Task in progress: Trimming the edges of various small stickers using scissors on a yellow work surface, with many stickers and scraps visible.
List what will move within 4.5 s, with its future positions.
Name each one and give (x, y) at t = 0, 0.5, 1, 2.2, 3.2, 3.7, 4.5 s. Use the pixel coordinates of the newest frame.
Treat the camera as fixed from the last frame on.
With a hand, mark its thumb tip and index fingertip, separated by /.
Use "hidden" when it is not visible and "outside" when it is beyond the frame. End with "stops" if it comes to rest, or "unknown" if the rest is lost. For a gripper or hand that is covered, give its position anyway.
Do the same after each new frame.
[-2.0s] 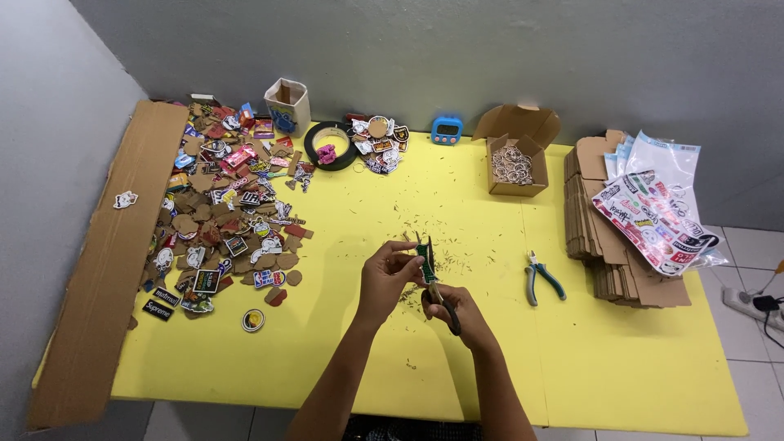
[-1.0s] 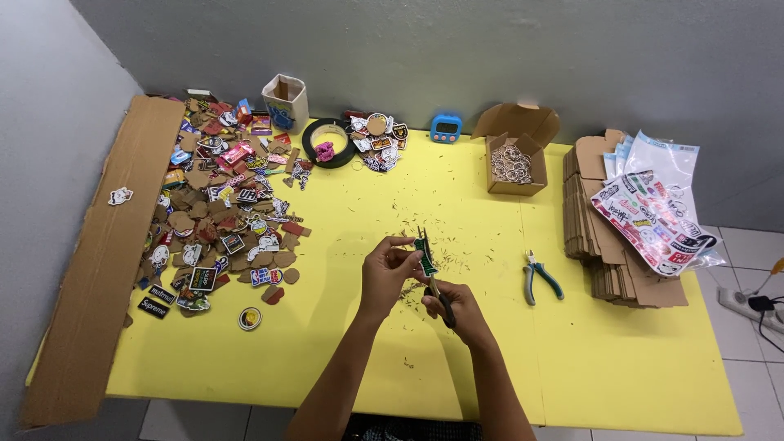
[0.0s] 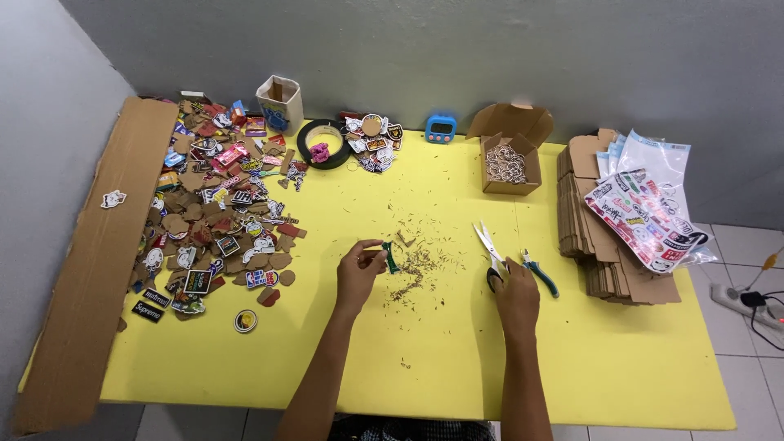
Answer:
green cardboard-backed sticker: (390, 257) (427, 282) (438, 276) stops
left hand: (385, 253)/(382, 243) (429, 276)/(431, 270) (431, 281)/(431, 273) (432, 283)/(431, 281) (433, 283)/(431, 281) (433, 282)/(429, 281) (433, 288)/(427, 286)
right hand: (496, 280)/(507, 261) (453, 268)/(455, 262) (447, 269)/(450, 261) (444, 270)/(447, 269) (445, 270)/(448, 270) (444, 272)/(446, 273) (445, 286)/(446, 285)

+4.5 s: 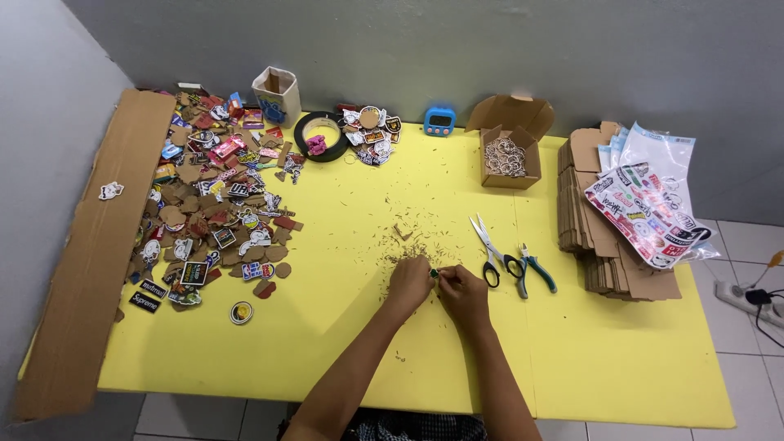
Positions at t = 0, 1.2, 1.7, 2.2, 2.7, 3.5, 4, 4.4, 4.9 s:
green cardboard-backed sticker: (434, 273) (423, 266) stops
left hand: (429, 280)/(423, 278) (438, 259)/(439, 258) (432, 258)/(434, 256) (429, 260)/(432, 258) (431, 258)/(435, 255) (425, 260)/(429, 258) (428, 259)/(432, 259) stops
right hand: (440, 278)/(441, 278) (447, 268)/(444, 277) (439, 265)/(435, 275) (432, 263)/(433, 269) (442, 261)/(441, 260) (441, 261)/(439, 260) (437, 263)/(439, 265) (438, 260)/(441, 264) (445, 256)/(449, 260)

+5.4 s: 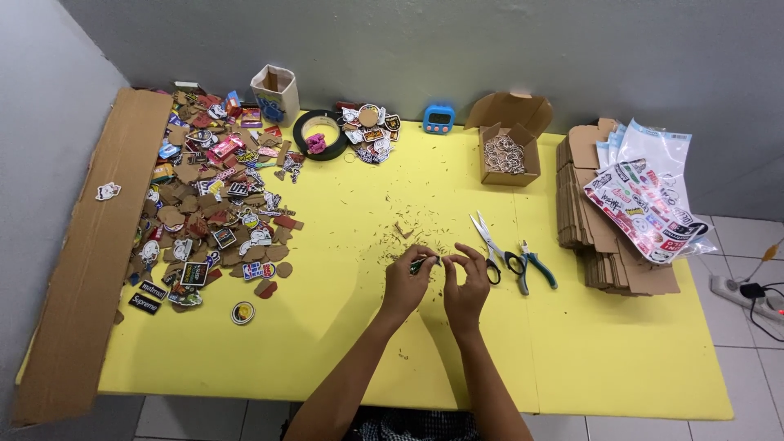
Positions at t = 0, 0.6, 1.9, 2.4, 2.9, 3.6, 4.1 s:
green cardboard-backed sticker: (419, 262) (402, 260) (415, 267) (416, 270) (414, 266) (392, 259) (395, 261)
left hand: (432, 258)/(435, 257) (415, 255)/(417, 253) (430, 261)/(430, 258) (431, 261)/(433, 260) (427, 259)/(427, 258) (395, 256)/(394, 253) (375, 228)/(374, 217)
right hand: (446, 257)/(447, 262) (468, 256)/(465, 256) (451, 259)/(453, 260) (441, 260)/(443, 267) (456, 261)/(459, 265) stops

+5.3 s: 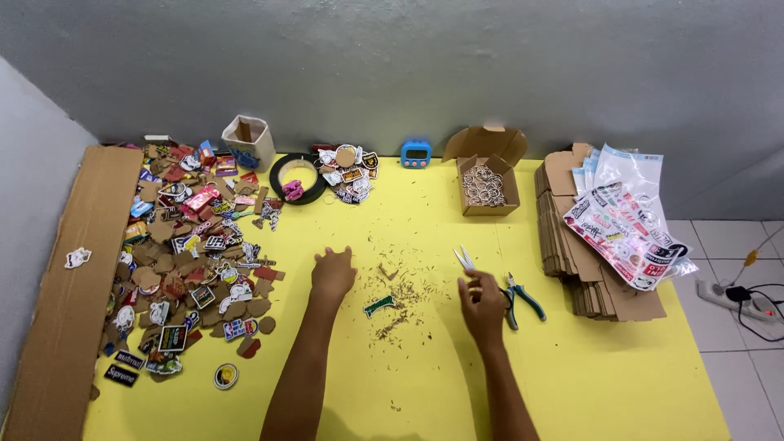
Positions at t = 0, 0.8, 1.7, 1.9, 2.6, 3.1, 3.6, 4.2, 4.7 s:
small metal key ring: hidden hidden (495, 176) (493, 174) (494, 173) (487, 189) (459, 230) (434, 252) (428, 251)
left hand: (353, 269)/(346, 250) (355, 267)/(346, 252) (354, 265)/(346, 251) (355, 265)/(346, 251) (354, 266)/(346, 251) (354, 267)/(345, 248) (420, 263)/(413, 259) (434, 256)/(430, 257) (422, 258)/(420, 256)
right hand: (461, 280)/(466, 276) (467, 197)/(466, 186) (493, 181)/(490, 178) (495, 179)/(490, 176) (499, 178)/(495, 171) (495, 186)/(484, 173) (470, 220)/(457, 205) (442, 248)/(430, 234) (435, 250)/(425, 238)

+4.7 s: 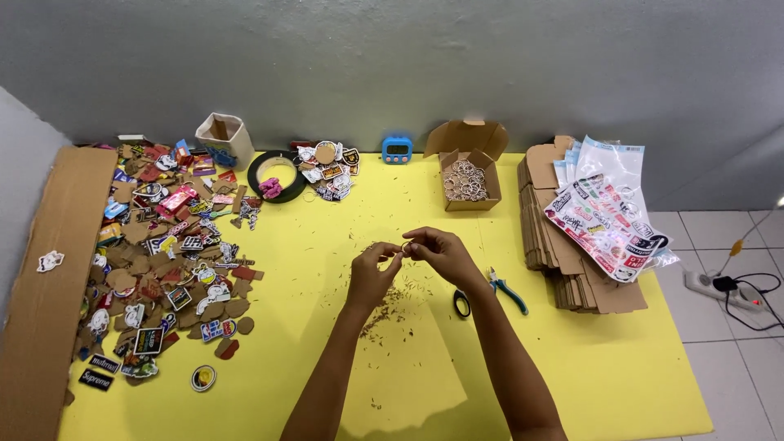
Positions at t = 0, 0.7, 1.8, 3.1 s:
small metal key ring: (407, 249) (388, 246) (375, 249) (397, 272)
left hand: (401, 255)/(399, 253) (388, 252)/(385, 249) (375, 256)/(372, 253) (401, 276)/(397, 273)
right hand: (413, 247)/(403, 235) (430, 221)/(425, 210) (460, 191)/(454, 187) (414, 247)/(417, 238)

